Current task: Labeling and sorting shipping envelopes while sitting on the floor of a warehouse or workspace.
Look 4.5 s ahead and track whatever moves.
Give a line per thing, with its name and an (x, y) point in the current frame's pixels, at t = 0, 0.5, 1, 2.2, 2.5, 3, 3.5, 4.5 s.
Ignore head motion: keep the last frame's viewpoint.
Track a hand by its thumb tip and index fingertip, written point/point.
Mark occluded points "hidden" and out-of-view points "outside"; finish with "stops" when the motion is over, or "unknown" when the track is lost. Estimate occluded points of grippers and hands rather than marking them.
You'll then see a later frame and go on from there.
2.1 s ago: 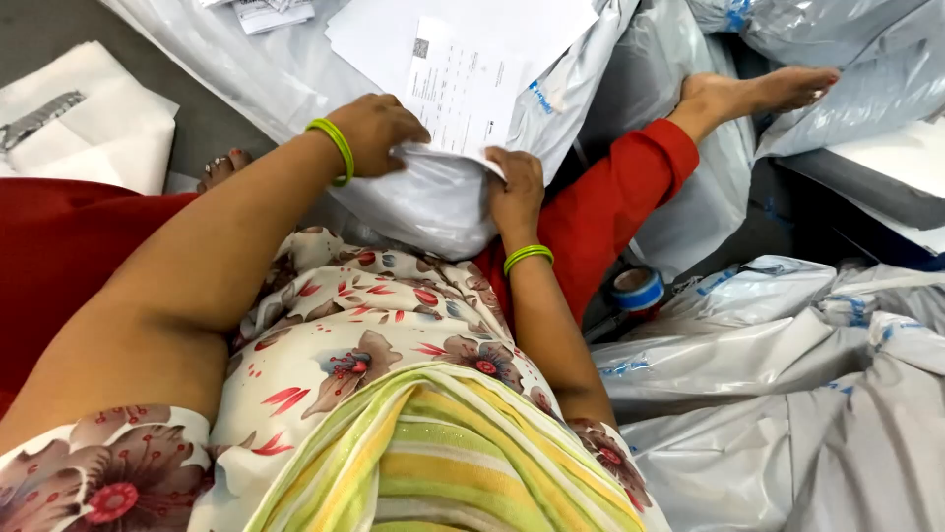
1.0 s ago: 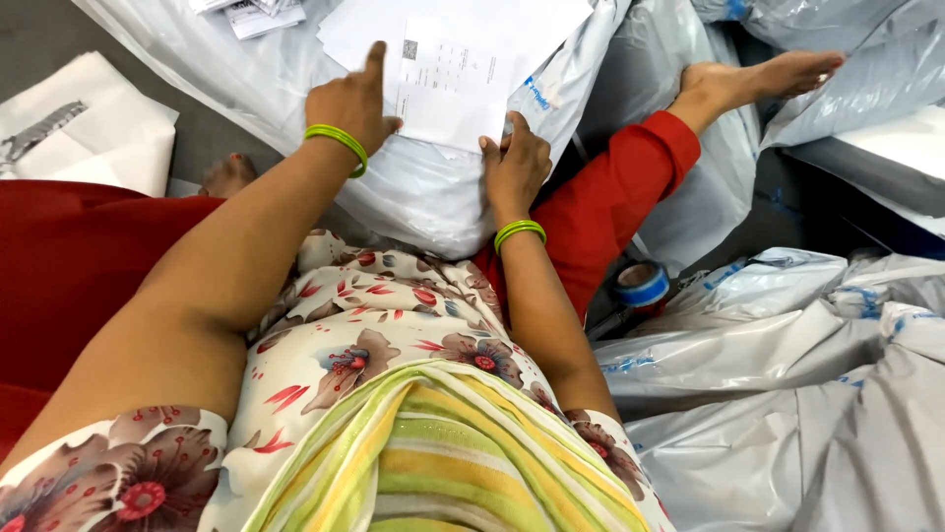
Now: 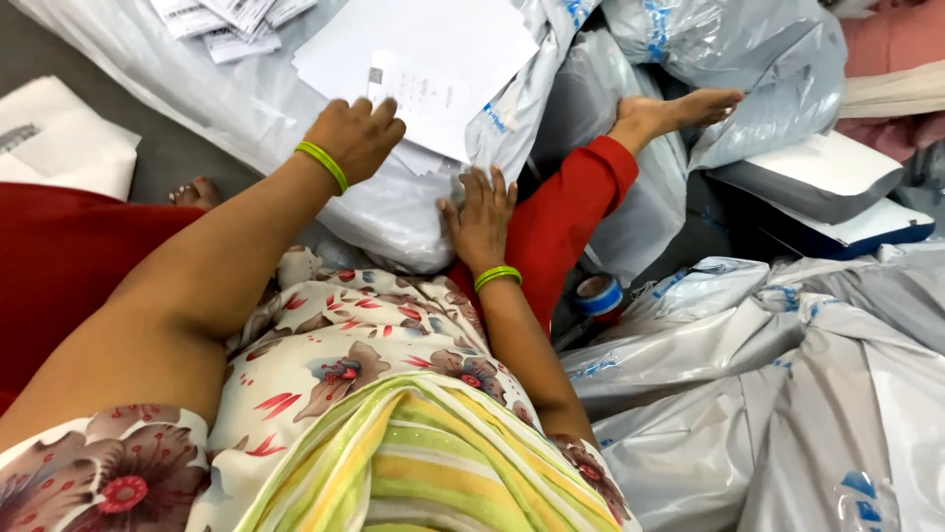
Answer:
white printed shipping label sheet: (421, 106) (491, 124) (418, 175) (422, 148) (426, 152) (417, 148) (415, 158) (452, 175)
left hand: (382, 142)/(383, 134) (419, 147)/(417, 144) (371, 150)/(374, 91) (381, 157)/(372, 92) (379, 155)/(391, 123) (378, 156)/(381, 140) (364, 152)/(373, 129) (440, 189)/(428, 178)
right hand: (441, 201)/(465, 177) (455, 186)/(454, 175) (460, 188)/(464, 173) (462, 176)/(472, 180) (459, 183)/(478, 176) (376, 194)/(419, 137) (428, 193)/(465, 152) (459, 196)/(459, 184)

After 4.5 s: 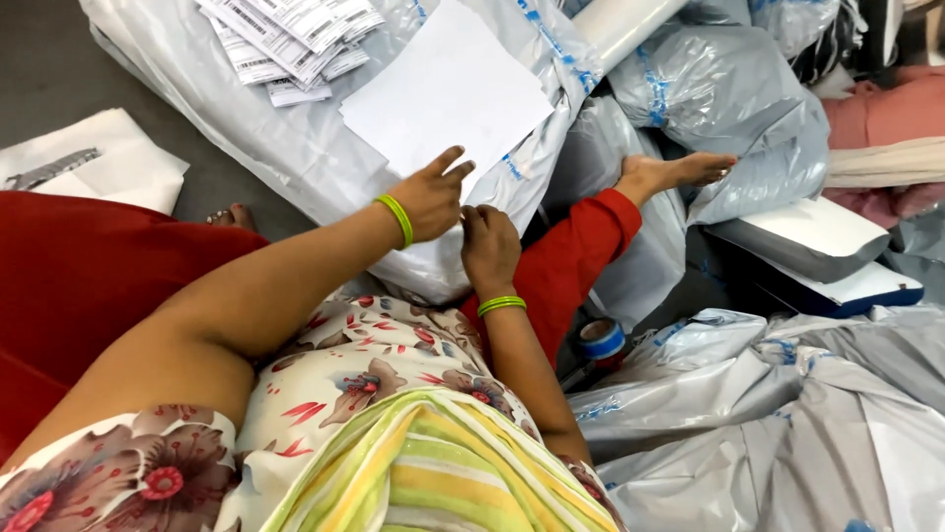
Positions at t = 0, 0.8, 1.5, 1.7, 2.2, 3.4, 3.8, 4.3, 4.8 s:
white printed shipping label sheet: (461, 199) (449, 152) (306, 62) stops
white printed shipping label sheet: (446, 96) (446, 96) (446, 96) (446, 96) (475, 144) (499, 183) (492, 150) (480, 140) (496, 149)
left hand: (449, 212)/(437, 202) (440, 183)/(428, 185) (391, 125)/(391, 120) (390, 157)/(391, 126) (385, 185)/(390, 142) (390, 167)/(393, 147) (435, 217)/(452, 174) (428, 242)/(441, 187) (387, 222)/(397, 167)
right hand: (466, 220)/(466, 209) (478, 204)/(475, 195) (483, 228)/(486, 219) (470, 234)/(479, 217) (463, 219)/(463, 210) (479, 225)/(487, 215) (486, 195)/(505, 188) (490, 179)/(510, 178) (488, 180)/(507, 176)

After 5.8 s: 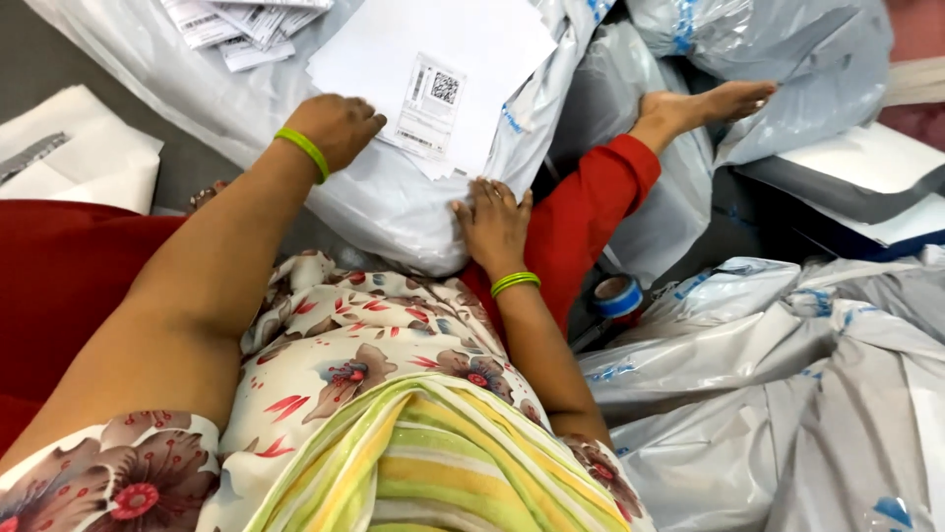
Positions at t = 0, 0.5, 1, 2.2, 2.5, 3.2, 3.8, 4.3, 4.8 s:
white printed shipping label sheet: (425, 103) (509, 108) (457, 137) (447, 124) (449, 128) (443, 124) (470, 106) (476, 100) (426, 140)
left hand: (363, 131)/(369, 126) (400, 136)/(417, 94) (425, 188)/(427, 143) (404, 164)/(400, 106) (399, 162)/(401, 112) (396, 175)/(381, 155) (410, 140)/(404, 139) (430, 165)/(426, 164) (395, 138)/(346, 74)
right hand: (455, 205)/(476, 184) (463, 207)/(501, 169) (471, 209)/(457, 179) (483, 174)/(516, 147) (482, 183)/(515, 154) (432, 218)/(452, 183) (451, 211)/(465, 191) (475, 175)/(477, 172) (482, 171)/(485, 159)

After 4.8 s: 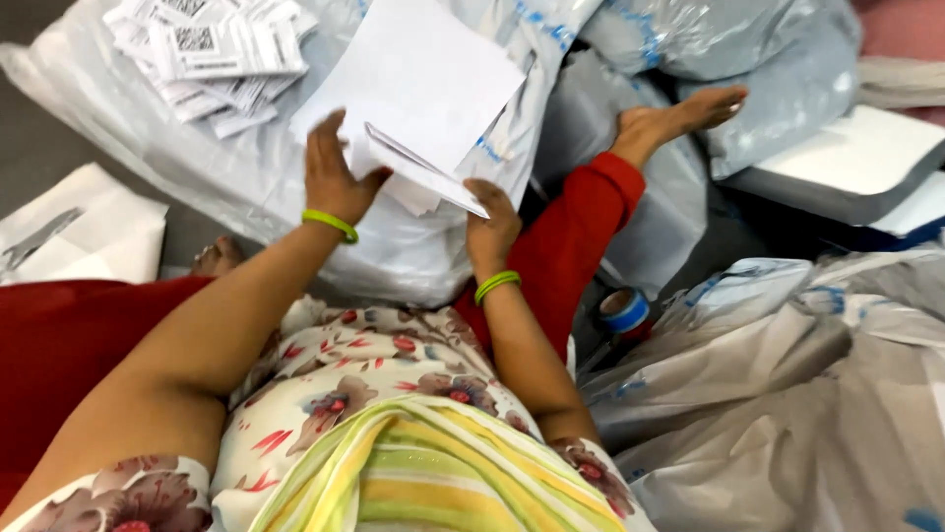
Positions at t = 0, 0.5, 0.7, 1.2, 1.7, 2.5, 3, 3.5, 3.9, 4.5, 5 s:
white printed shipping label sheet: (416, 170) (413, 199) (417, 188) (413, 179) (407, 182) (420, 164) (438, 217) (494, 198) (452, 148) (257, 40) hidden
white printed shipping label sheet: (416, 81) (416, 81) (416, 81) (416, 81) (416, 81) (416, 81) (416, 81) (416, 81) (416, 81) (416, 81) (394, 126)
left hand: (387, 170)/(337, 116) (357, 200)/(378, 193) (381, 195)/(378, 182) (381, 189)/(375, 134) (367, 198)/(375, 176) (373, 177)/(376, 166) (413, 215)/(410, 206) (377, 187)/(377, 189) (437, 199)/(423, 210) (347, 102)/(354, 136) (377, 204)/(377, 152)
right hand: (473, 194)/(474, 183) (463, 211)/(458, 202) (460, 210)/(464, 209) (454, 204)/(467, 206) (363, 248)/(363, 215) (457, 223)/(465, 204) (452, 233)/(454, 224) (520, 226)/(524, 223) (474, 217)/(476, 207) (460, 227)/(461, 219) (440, 218)/(441, 198)

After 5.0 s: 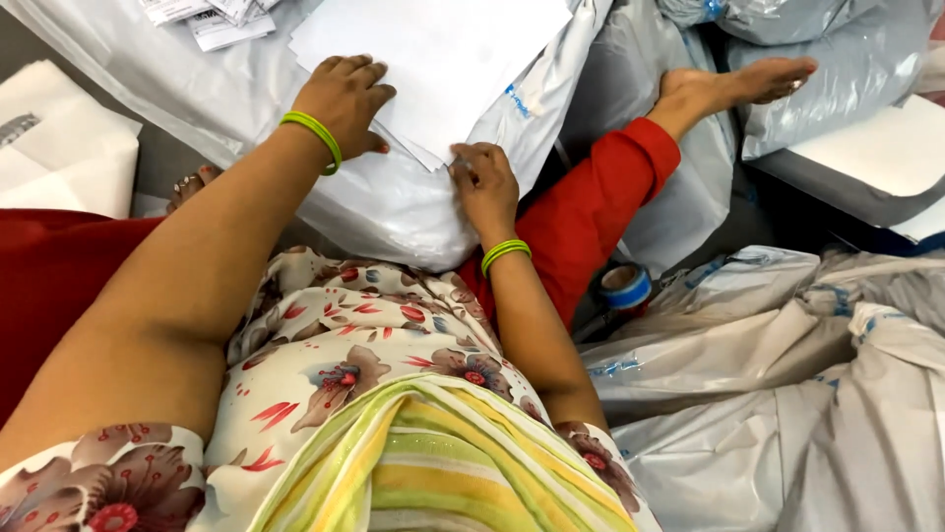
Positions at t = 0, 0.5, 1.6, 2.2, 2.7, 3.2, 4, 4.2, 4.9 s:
white printed shipping label sheet: (440, 59) (440, 34) (442, 110) (435, 80) (442, 68) (435, 62) (372, 116) (360, 103) (412, 54)
left hand: (386, 147)/(390, 86) (389, 130)/(396, 107) (365, 117)/(357, 32) (365, 66)/outside (358, 57)/outside (352, 44)/(357, 14) (364, 109)/(378, 69) (361, 116)/(354, 92) (349, 99)/(359, 90)
right hand: (453, 170)/(457, 147) (467, 156)/(468, 146) (483, 159)/(500, 141) (493, 121)/(513, 106) (497, 108)/(525, 94) (497, 115)/(518, 103) (348, 173)/(358, 123) (375, 191)/(386, 144) (462, 175)/(481, 154)

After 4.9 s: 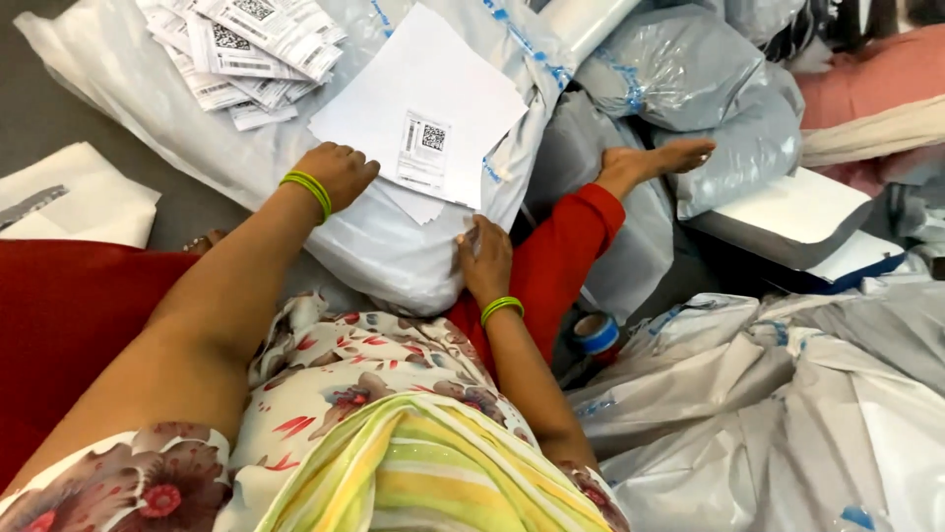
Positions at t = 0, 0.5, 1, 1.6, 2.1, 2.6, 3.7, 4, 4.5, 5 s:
white printed shipping label sheet: (425, 148) (445, 168) (447, 167) (458, 178) (471, 179) (445, 170) (513, 179) (453, 218) (443, 215) (443, 199)
left hand: (360, 177)/(368, 170) (395, 198)/(390, 174) (394, 221)/(404, 201) (404, 190)/(404, 155) (417, 209)/(416, 206) (406, 197)/(401, 199) (447, 217)/(446, 215) (426, 207)/(405, 161) (397, 226)/(409, 216) (417, 195)/(400, 163)
right hand: (458, 237)/(474, 219) (453, 230)/(444, 205) (473, 223)/(479, 205) (480, 220)/(503, 201) (421, 235)/(425, 211) (465, 244)/(474, 233) (503, 230)/(500, 226) (501, 241)/(501, 226) (489, 241)/(487, 225) (481, 225)/(499, 203)

